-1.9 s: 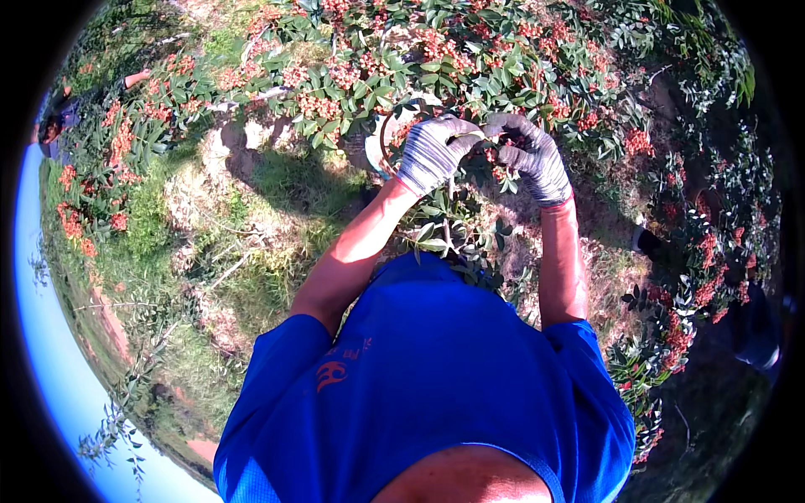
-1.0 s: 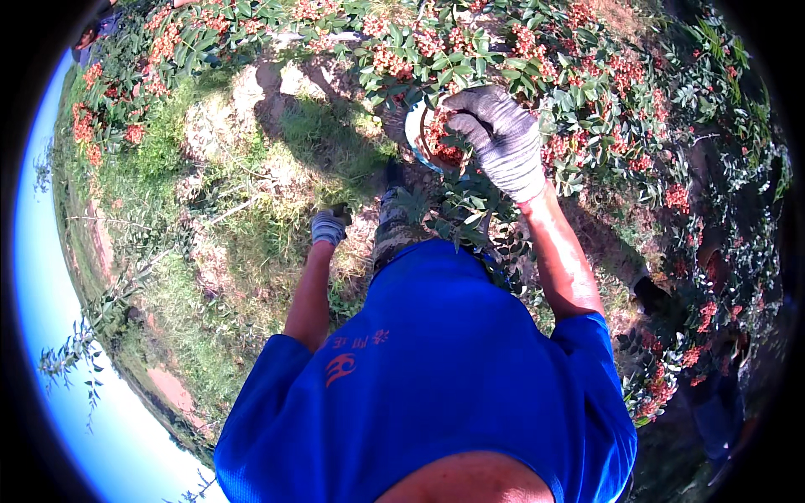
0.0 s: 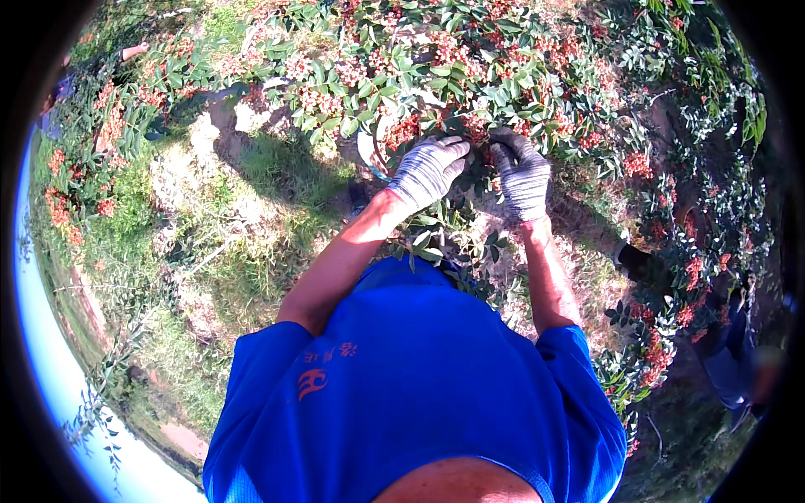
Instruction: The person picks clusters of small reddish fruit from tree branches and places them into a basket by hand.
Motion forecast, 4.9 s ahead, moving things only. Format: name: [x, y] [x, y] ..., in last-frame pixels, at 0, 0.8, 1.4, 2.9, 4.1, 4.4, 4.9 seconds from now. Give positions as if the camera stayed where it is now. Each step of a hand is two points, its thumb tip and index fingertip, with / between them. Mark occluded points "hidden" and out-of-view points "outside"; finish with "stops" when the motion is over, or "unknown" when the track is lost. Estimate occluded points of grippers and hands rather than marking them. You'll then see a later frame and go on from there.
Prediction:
left hand: [463, 165]/[468, 148] [464, 188]/[472, 169] [473, 187]/[478, 161] [471, 188]/[478, 159] [474, 178]/[475, 149] [488, 158]/[486, 127] [480, 138]/[471, 128]
right hand: [498, 147]/[496, 134] [476, 126]/[476, 112] [486, 102]/[493, 98] [480, 113]/[479, 103] [529, 151]/[529, 139] [520, 160]/[526, 147] [494, 157]/[501, 127]

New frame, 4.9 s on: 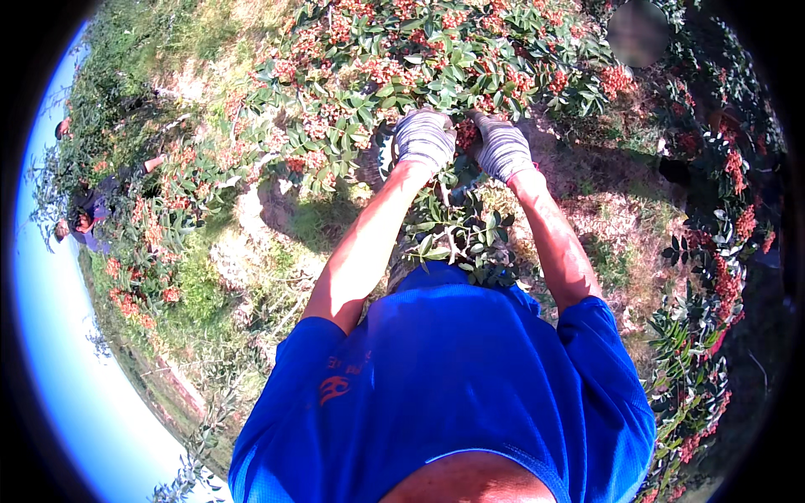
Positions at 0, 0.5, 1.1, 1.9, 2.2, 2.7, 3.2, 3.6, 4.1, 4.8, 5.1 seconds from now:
bunch of small reddish fruit: [465, 132] [465, 132] [444, 112] [425, 106] [427, 108] [432, 108] [439, 112] [442, 117] [444, 118] [444, 119] [434, 127]
left hand: [455, 132]/[445, 126] [447, 127]/[447, 105] [454, 119]/[452, 103] [441, 110]/[437, 102] [442, 113]/[440, 106] [445, 116]/[443, 107] [439, 113]/[446, 106] [438, 118]/[442, 112] [443, 123]/[447, 114] [437, 119]/[442, 112] [437, 114]/[440, 110]
right hand: [477, 143]/[471, 113] [476, 135]/[470, 107] [466, 130]/[457, 103] [459, 119]/[463, 110] [456, 118]/[459, 111] [452, 122]/[450, 112] [472, 133]/[465, 123] [469, 141]/[468, 132] [535, 188]/[542, 174] [541, 232]/[552, 217] [541, 227]/[552, 212]

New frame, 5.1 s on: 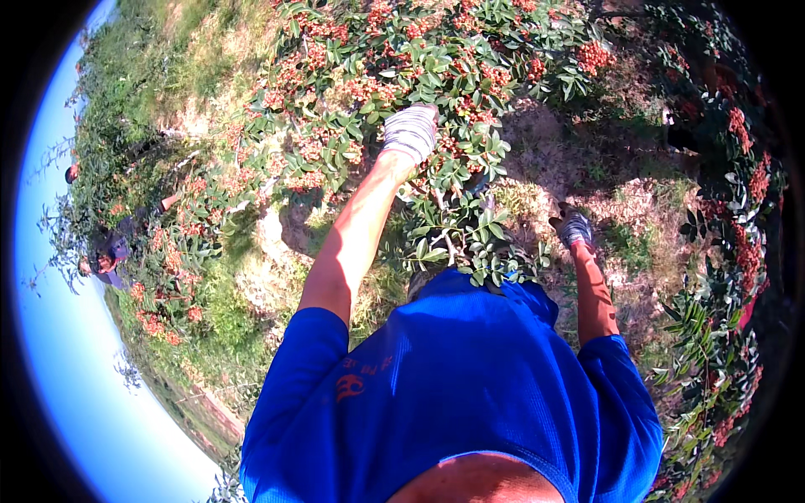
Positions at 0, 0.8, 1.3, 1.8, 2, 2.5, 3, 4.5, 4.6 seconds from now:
bunch of small reddish fruit: [421, 134] [390, 162] [381, 220] hidden hidden hidden hidden hidden hidden
left hand: [426, 122]/[429, 117] [405, 160]/[402, 152] [382, 208]/[381, 202] [387, 185]/[378, 172] [389, 165]/[382, 156] [438, 139]/[428, 133] [447, 136]/[425, 126] [417, 119]/[417, 112] [418, 118]/[417, 113]
right hand: [553, 220]/[563, 203] [461, 169]/[465, 140] [451, 129]/[441, 111] [451, 117]/[447, 109] [454, 113]/[456, 107] [455, 107]/[452, 100] [443, 110]/[440, 103] [548, 167]/[552, 158] [542, 172]/[546, 163]

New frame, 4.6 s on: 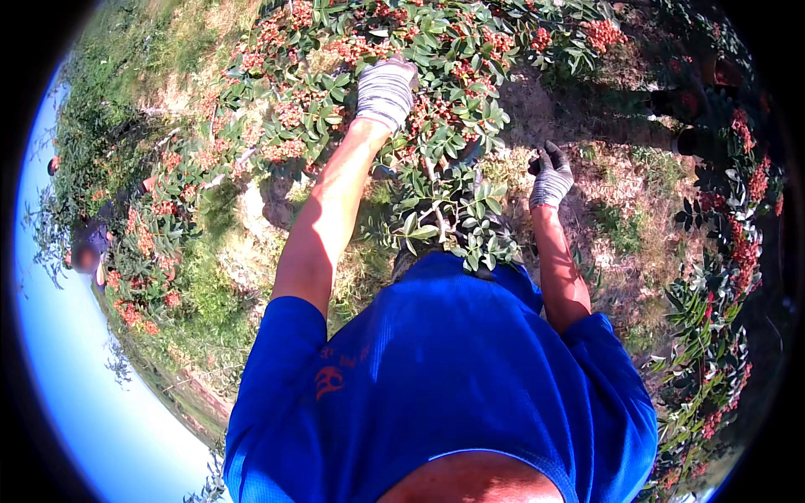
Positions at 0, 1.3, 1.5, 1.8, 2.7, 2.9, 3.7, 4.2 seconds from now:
left hand: [407, 84]/[406, 78] [403, 119]/[403, 86] [402, 116]/[405, 86] [405, 117]/[416, 94] [413, 120]/[418, 102] [414, 123]/[419, 108] [442, 114]/[441, 96] [436, 122]/[434, 102]
right hand: [537, 146]/[541, 137] [435, 104]/[426, 89] [431, 109]/[422, 89] [430, 125]/[419, 105] [450, 119]/[453, 106] [451, 128]/[454, 119] [448, 123]/[450, 112] [457, 115]/[460, 107]

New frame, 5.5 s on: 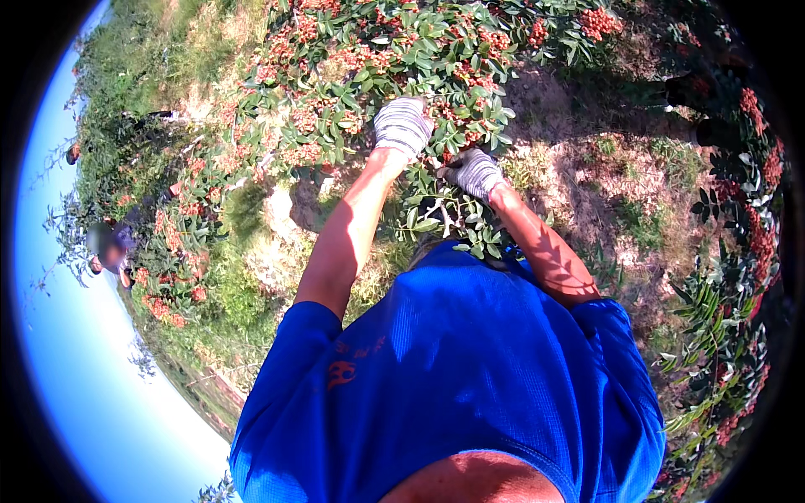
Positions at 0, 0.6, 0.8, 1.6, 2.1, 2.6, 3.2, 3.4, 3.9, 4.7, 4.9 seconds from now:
bunch of small reddish fruit: [426, 111] [367, 118] [402, 110] [384, 130] [399, 146] [429, 131] [431, 126] [432, 128] [428, 124] [402, 132] [404, 134]
left hand: [428, 121]/[416, 114] [384, 123]/[383, 115] [417, 116]/[421, 107] [407, 129]/[403, 126] [419, 150]/[421, 136] [435, 139]/[431, 126] [427, 134]/[426, 123] [430, 134]/[428, 128] [430, 129]/[431, 131] [412, 140]/[410, 123] [413, 143]/[416, 126]
right hand: [440, 175]/[450, 168] [441, 174]/[448, 165] [442, 172]/[448, 164] [456, 161]/[467, 159] [455, 146]/[440, 133] [447, 164]/[448, 157] [447, 167]/[446, 160] [444, 167]/[445, 160] [439, 169]/[441, 163] [451, 155]/[454, 146] [454, 144]/[439, 125]

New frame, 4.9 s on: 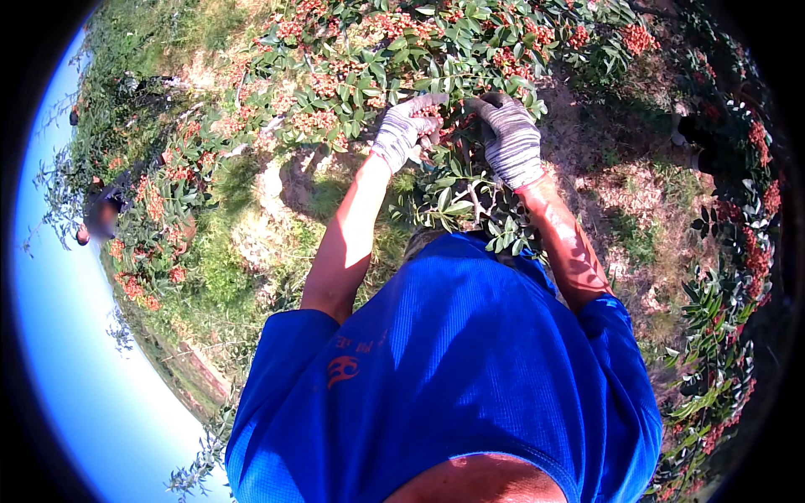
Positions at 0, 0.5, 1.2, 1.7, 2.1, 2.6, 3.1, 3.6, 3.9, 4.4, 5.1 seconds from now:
bunch of small reddish fruit: [428, 112] [448, 110] [459, 103] [446, 104] [448, 100] [384, 146] hidden hidden hidden hidden hidden
left hand: [437, 121]/[441, 106] [477, 128]/[455, 111] [471, 107]/[462, 106] [452, 101]/[451, 98] [458, 109]/[461, 98] [387, 130]/[390, 128] [410, 147]/[413, 152] [389, 124]/[391, 114] [461, 105]/[463, 94] [441, 125]/[442, 113] [457, 123]/[459, 116]
right hand: [482, 128]/[470, 106] [482, 107]/[469, 98] [479, 97]/[478, 90] [481, 102]/[480, 95] [481, 101]/[482, 94] [491, 105]/[492, 95] [511, 114]/[508, 105] [511, 119]/[514, 107] [500, 119]/[500, 108] [475, 120]/[467, 104] [479, 127]/[470, 115]

